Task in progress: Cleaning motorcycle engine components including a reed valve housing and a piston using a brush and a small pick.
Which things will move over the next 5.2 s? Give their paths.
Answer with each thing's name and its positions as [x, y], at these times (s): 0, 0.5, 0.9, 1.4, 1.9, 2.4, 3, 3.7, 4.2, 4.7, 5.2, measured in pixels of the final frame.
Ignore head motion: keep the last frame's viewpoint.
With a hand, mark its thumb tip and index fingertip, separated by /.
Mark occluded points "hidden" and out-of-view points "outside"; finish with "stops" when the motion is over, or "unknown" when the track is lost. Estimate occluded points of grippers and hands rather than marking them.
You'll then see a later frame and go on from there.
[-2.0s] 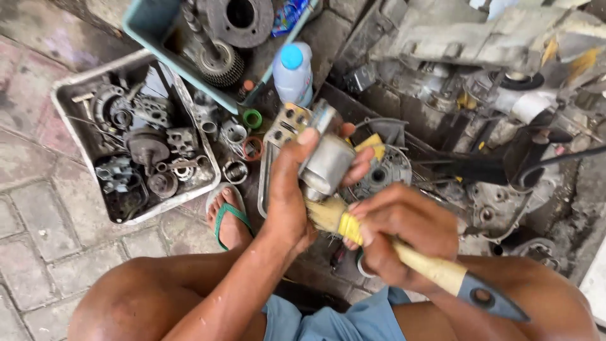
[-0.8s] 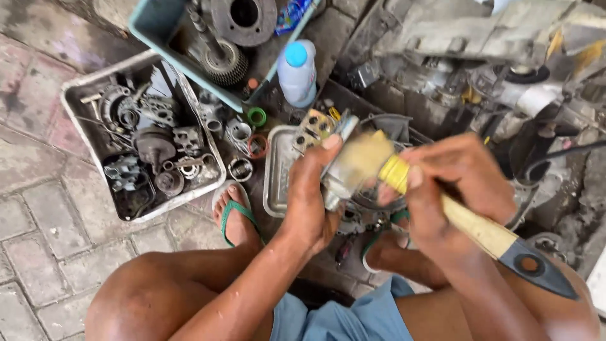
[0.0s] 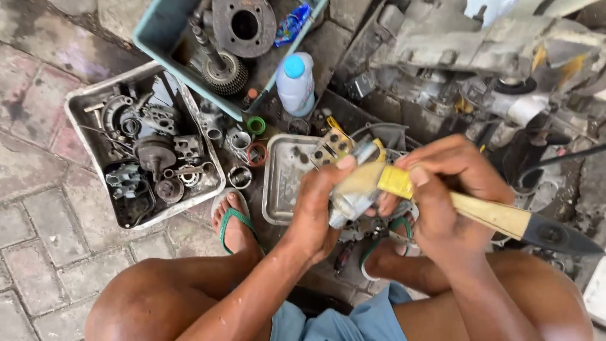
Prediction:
paintbrush with yellow and black handle: [464, 206] [485, 219] [488, 217] [453, 209] [459, 202] [482, 205] [485, 240] [483, 216] [464, 217] [545, 226] [413, 152]
silver reed valve housing: [352, 188] [350, 188] [346, 184] [343, 171] [341, 170] [343, 170] [347, 180] [366, 171] [362, 155] [330, 170] [351, 140]
left hand: [346, 163]/[363, 179] [332, 160]/[376, 151] [330, 158]/[367, 165] [330, 150]/[357, 150] [326, 145]/[360, 145] [318, 142]/[374, 147] [290, 144]/[368, 140] [315, 144]/[366, 137] [376, 173]/[339, 141] [338, 188]/[306, 158] [363, 147]/[337, 146]
right hand: [416, 172]/[415, 180] [434, 180]/[419, 189] [434, 175]/[420, 185] [409, 172]/[401, 190] [413, 170]/[409, 185] [423, 180]/[421, 194] [435, 195]/[428, 206] [431, 186]/[426, 202] [427, 175]/[428, 182] [502, 163]/[491, 176] [402, 140]/[399, 137]

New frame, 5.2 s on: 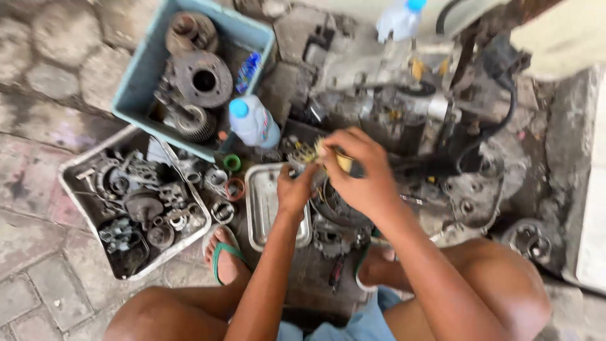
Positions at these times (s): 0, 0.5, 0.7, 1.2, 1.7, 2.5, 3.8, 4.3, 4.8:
paintbrush with yellow and black handle: [339, 159] [352, 147] [367, 139] [373, 141] [357, 138] [282, 188] [294, 209] [289, 207] [288, 206]
silver reed valve housing: [303, 159] [329, 152] [342, 141] [342, 133] [334, 133] stops
left hand: [317, 163]/[299, 167] [330, 142]/[327, 153] [341, 141]/[331, 145] [345, 132]/[335, 132] [330, 138]/[324, 132] [261, 200]/[264, 199] [274, 211]/[275, 214] [264, 210]/[268, 211] [263, 209]/[267, 209]
right hand: [328, 150]/[323, 149] [337, 138]/[340, 136] [353, 131]/[353, 132] [358, 133]/[356, 135] [346, 134]/[345, 131] [269, 186]/[274, 190] [281, 200]/[278, 204] [276, 200]/[275, 207] [273, 206]/[274, 205]

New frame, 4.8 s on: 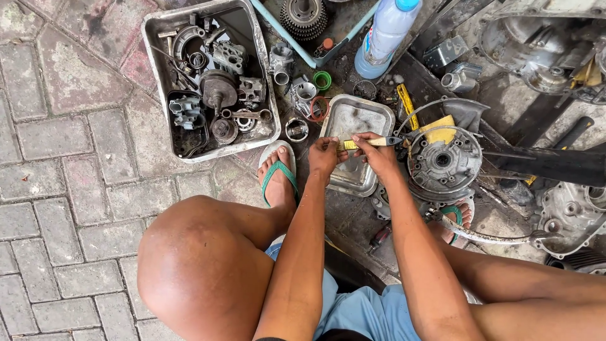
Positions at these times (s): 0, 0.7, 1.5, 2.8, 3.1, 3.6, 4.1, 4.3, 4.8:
paintbrush with yellow and black handle: [369, 143] [310, 105] [286, 108] outside outside [562, 161] [551, 135] [517, 166] [577, 131]
steel connecting rod: [246, 115] [246, 115] [252, 121] [456, 59] [553, 53] [529, 31] [487, 49] [479, 57] [497, 60]
left hand: [334, 138]/[337, 141] [280, 111]/[278, 111] [259, 117]/[255, 126] outside/[467, 24] outside/[532, 50] [488, 13]/[509, 60] [445, 37]/[463, 83] [446, 40]/[466, 95] [472, 58]/[442, 117]
right hand: [355, 137]/[353, 137] [304, 105]/[300, 99] [282, 105]/[278, 98] outside [557, 108]/[571, 92] [527, 138]/[520, 124] [504, 119]/[493, 115] [488, 134]/[468, 141] [533, 107]/[515, 100]

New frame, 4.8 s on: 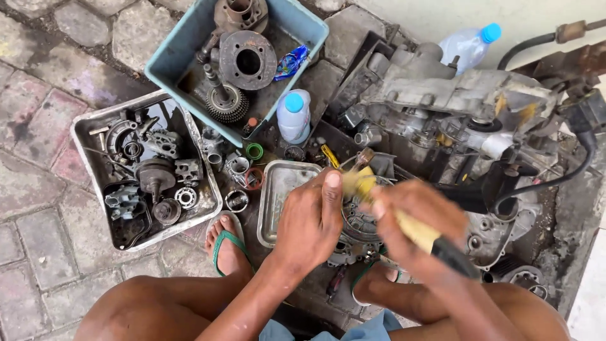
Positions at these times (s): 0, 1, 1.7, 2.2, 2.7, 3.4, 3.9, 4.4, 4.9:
paintbrush with yellow and black handle: [409, 225] [411, 227] [437, 208] [408, 221] [427, 184] [410, 228] [450, 188] [464, 212] [472, 215]
steel connecting rod: [352, 173] [360, 171] [357, 162] [349, 166] [346, 183] [346, 171] [357, 185] [354, 182] [354, 199]
left hand: [334, 176]/[333, 208] [346, 177]/[339, 191] [347, 179]/[349, 180] [328, 153]/[363, 153] [321, 154]/[359, 156] [321, 152]/[361, 142] [341, 163]/[378, 169] [367, 191]/[367, 196] [375, 219]/[351, 211]
right hand: [378, 211]/[370, 202] [387, 206]/[381, 208] [401, 199]/[390, 197] [382, 209]/[376, 215] [392, 186]/[383, 179] [382, 217]/[374, 224] [419, 172]/[410, 162] [431, 191]/[418, 188] [447, 196]/[430, 192]

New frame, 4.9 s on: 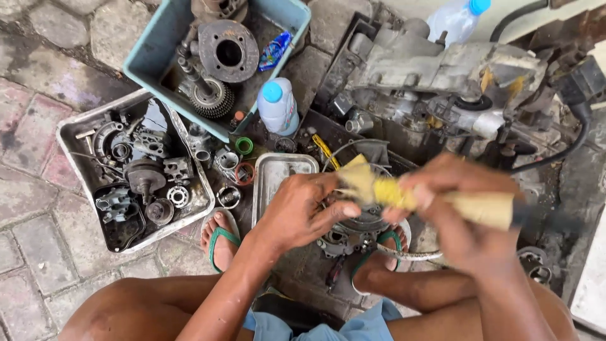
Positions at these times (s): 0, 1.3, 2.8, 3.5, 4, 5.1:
paintbrush with yellow and black handle: [454, 204] [450, 214] [321, 195] [353, 129] [406, 237] [445, 204]
steel connecting rod: [336, 192] [332, 187] hidden [299, 171] [311, 170] [318, 159]
left hand: [356, 213]/[336, 205] [355, 203]/[329, 178] [289, 190]/[296, 188] [286, 184]/[300, 174] [317, 178]/[331, 170] [342, 164]/[348, 164]
right hand: [428, 185]/[411, 182] [410, 196]/[402, 190] [319, 192]/[314, 188] [340, 134]/[329, 129] [394, 234]/[388, 209] [423, 203]/[418, 181]

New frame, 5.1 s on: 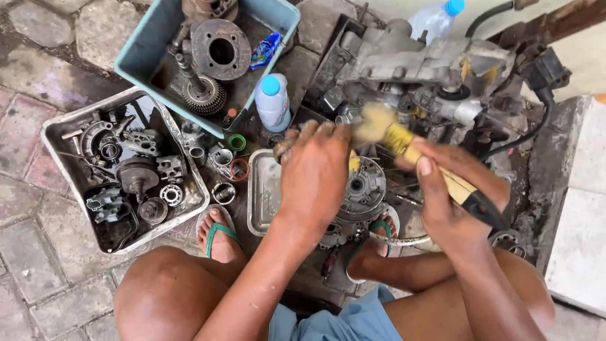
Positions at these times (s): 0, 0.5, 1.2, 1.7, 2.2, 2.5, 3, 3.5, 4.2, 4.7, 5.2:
paintbrush with yellow and black handle: [436, 170] [424, 183] [419, 187] [424, 180] [435, 193] [426, 198] [406, 194] [401, 194] [409, 178] [444, 180] [436, 189]
steel connecting rod: [317, 142] [314, 144] [344, 117] [313, 115] [325, 110] [330, 112] [323, 107] [316, 107] [305, 111] [287, 122] [294, 124]
left hand: [340, 145]/[345, 146] [333, 151]/[342, 150] [335, 106]/[359, 116] [325, 94]/[341, 104] [335, 102]/[359, 108] [340, 102]/[364, 116] [331, 105]/[351, 104] [328, 102]/[355, 96] [317, 110]/[338, 108] [263, 98]/[304, 99] [268, 96]/[304, 123]
right hand: [416, 170]/[410, 153] [401, 176]/[393, 163] [402, 176]/[391, 169] [406, 171]/[395, 161] [409, 190]/[397, 180] [396, 201]/[387, 190] [383, 194]/[376, 184] [379, 185]/[371, 175] [380, 177]/[366, 170] [423, 164]/[414, 153] [421, 182]/[410, 172]

